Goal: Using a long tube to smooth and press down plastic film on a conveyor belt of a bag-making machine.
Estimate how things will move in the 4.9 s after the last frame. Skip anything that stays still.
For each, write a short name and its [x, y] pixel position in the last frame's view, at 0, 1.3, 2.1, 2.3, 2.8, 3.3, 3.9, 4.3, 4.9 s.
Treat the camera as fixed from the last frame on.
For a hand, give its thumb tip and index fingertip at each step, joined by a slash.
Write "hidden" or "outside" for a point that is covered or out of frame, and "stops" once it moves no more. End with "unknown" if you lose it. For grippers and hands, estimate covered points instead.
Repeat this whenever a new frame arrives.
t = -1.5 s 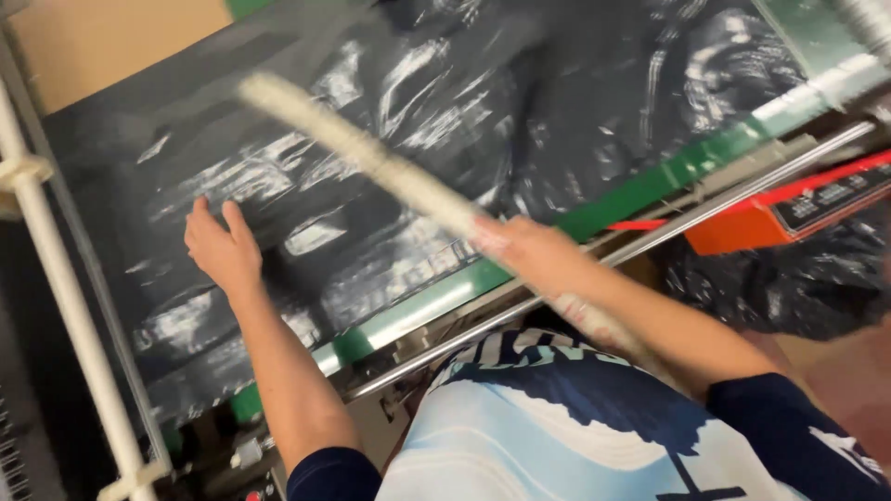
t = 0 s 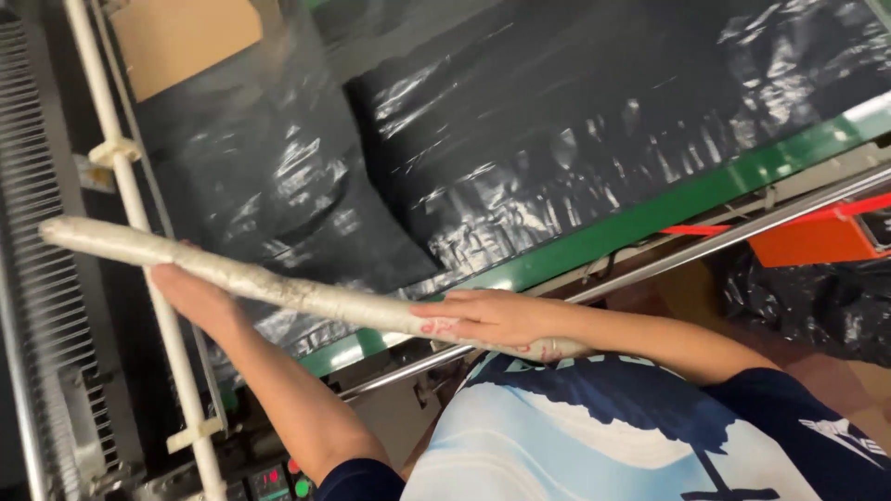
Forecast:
long white wrapped tube: [327, 302] [335, 260] [725, 208] [761, 159] [547, 174] [286, 315] [368, 244] [349, 242] [301, 287]
black plastic bag: [278, 195] [482, 169] hidden hidden hidden hidden hidden hidden hidden
black plastic bag: hidden hidden [408, 172] [429, 173] [437, 155] stops
left hand: [163, 260]/[176, 249] [209, 244]/[192, 225] [374, 178]/[341, 163] [412, 176]/[376, 155] [320, 186]/[287, 168] [158, 288]/[142, 270] [305, 216]/[276, 202] [304, 220]/[269, 205] [220, 257]/[202, 253]
right hand: [448, 325]/[413, 304] [442, 304]/[417, 279] [723, 182]/[717, 139] [773, 163]/[780, 123] [575, 199]/[566, 156] [402, 346]/[371, 322] [455, 302]/[427, 265] [450, 306]/[420, 266] [407, 328]/[373, 302]

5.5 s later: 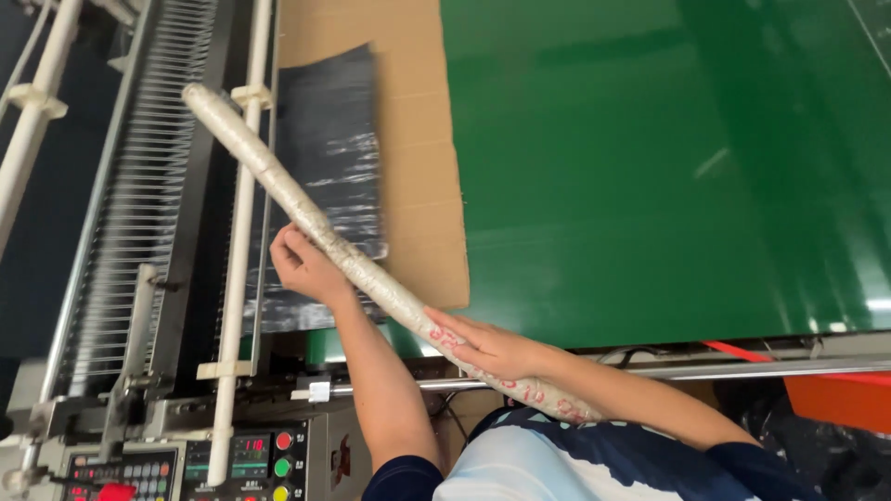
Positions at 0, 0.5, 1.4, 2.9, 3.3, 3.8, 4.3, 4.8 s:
long white wrapped tube: [362, 271] [717, 242] [869, 260] [591, 252] [845, 274] [834, 247] [427, 284] outside
black plastic bag: [323, 188] [518, 189] [609, 187] [735, 184] hidden hidden hidden hidden
black plastic bag: hidden hidden hidden [442, 182] [545, 200] [576, 196] [630, 194] hidden
black plastic bag: hidden hidden hidden hidden hidden hidden [386, 177] [564, 214]
left hand: [285, 233]/[294, 228] [444, 220]/[418, 199] [686, 319]/[675, 282] [411, 206]/[387, 199] [490, 205]/[457, 185] [515, 244]/[493, 204] [290, 225]/[287, 210] [490, 211]/[460, 189]
right hand: [457, 347]/[431, 310] [717, 258]/[707, 223] [876, 277]/[869, 248] [623, 288]/[605, 257] [873, 296]/[868, 262] [852, 285]/[848, 242] [555, 341]/[519, 314] [890, 328]/outside

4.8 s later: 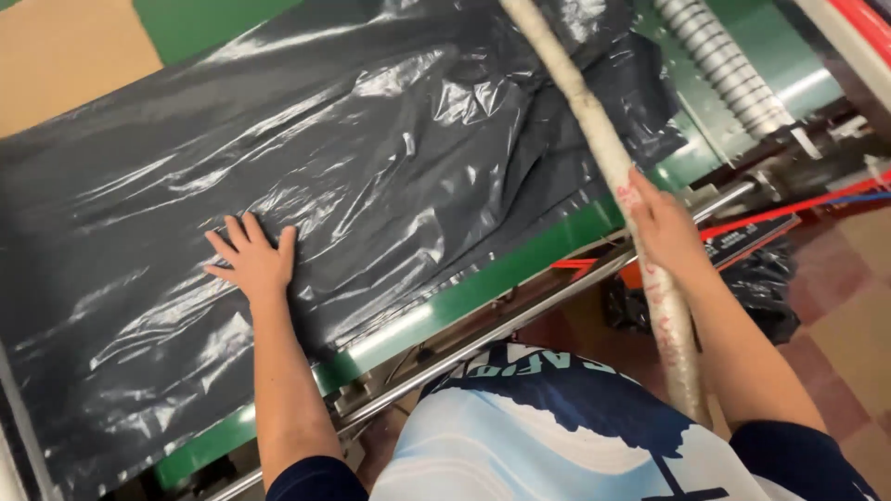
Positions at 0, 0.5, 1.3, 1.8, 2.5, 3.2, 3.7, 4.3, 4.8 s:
long white wrapped tube: [622, 181] [654, 183] [276, 308] [648, 205] [393, 225] [548, 196] [598, 177] [225, 391] [465, 249]
black plastic bag: [341, 216] [343, 212] [439, 182] hidden hidden hidden hidden hidden hidden
black plastic bag: hidden hidden [166, 252] [367, 208] [383, 200] hidden hidden hidden hidden
black plastic bag: hidden hidden hidden hidden hidden [358, 193] [374, 181] [380, 190] hidden
left hand: [287, 230]/[246, 218] [380, 242]/[347, 208] [113, 301]/[107, 287] [377, 208]/[341, 181] [214, 262]/[197, 239] [214, 230]/[185, 226] [286, 211]/[243, 198] [47, 396]/outside [184, 253]/[161, 241]
right hand: [628, 213]/[621, 173] [647, 218]/[648, 174] [399, 333]/[361, 317] [648, 228]/[639, 191] [472, 281]/[451, 255] [563, 232]/[556, 209] [597, 184]/[592, 155] [375, 386]/[329, 374] [476, 266]/[450, 241]

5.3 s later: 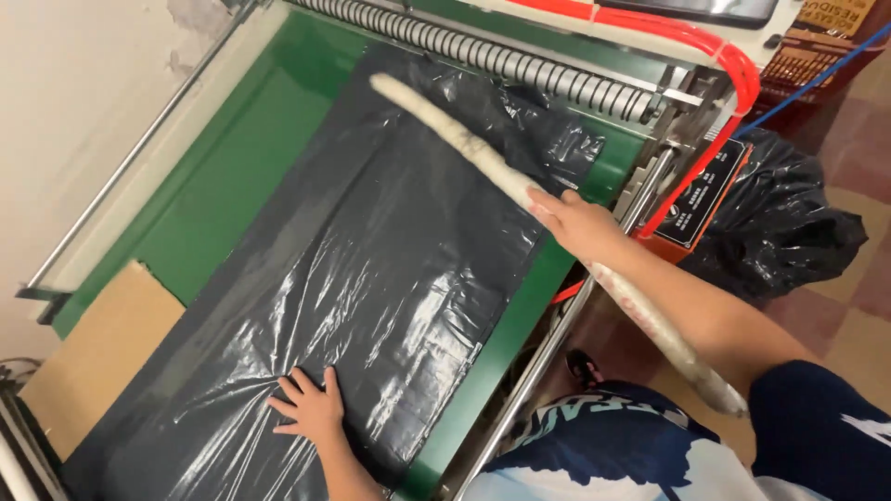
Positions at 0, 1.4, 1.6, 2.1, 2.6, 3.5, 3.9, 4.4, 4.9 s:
long white wrapped tube: [543, 206] [562, 237] [567, 206] [412, 313] outside [550, 229] [426, 306] [390, 439] [578, 251]
black plastic bag: hidden [321, 345] [339, 325] [343, 343] [343, 343] hidden hidden hidden hidden
black plastic bag: hidden hidden hidden hidden outside [426, 207] [385, 300] [385, 300] hidden
black plastic bag: hidden hidden hidden hidden hidden hidden hidden outside [315, 357]
left hand: [327, 364]/[294, 369] [318, 385]/[285, 386] [328, 376]/[295, 379] [276, 473]/[253, 466] outside unknown
right hand: [539, 207]/[528, 186] [544, 234]/[520, 211] [561, 203]/[543, 179] [462, 328]/[430, 303] outside [550, 243]/[529, 213] [454, 334]/[424, 309] [439, 441]/[396, 445] [590, 251]/[573, 226]

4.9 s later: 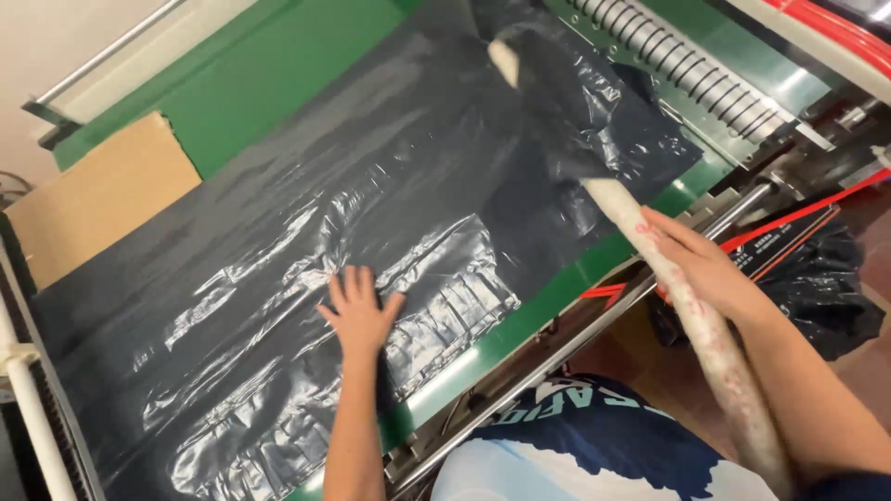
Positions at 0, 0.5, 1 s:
long white wrapped tube: [640, 234] [501, 232] [203, 500]
black plastic bag: [362, 244] [354, 264] [354, 264]
left hand: [398, 290]/[361, 266] [376, 323]/[350, 298] outside
right hand: [656, 236]/[643, 209] [548, 271]/[524, 237] [360, 467]/[315, 462]

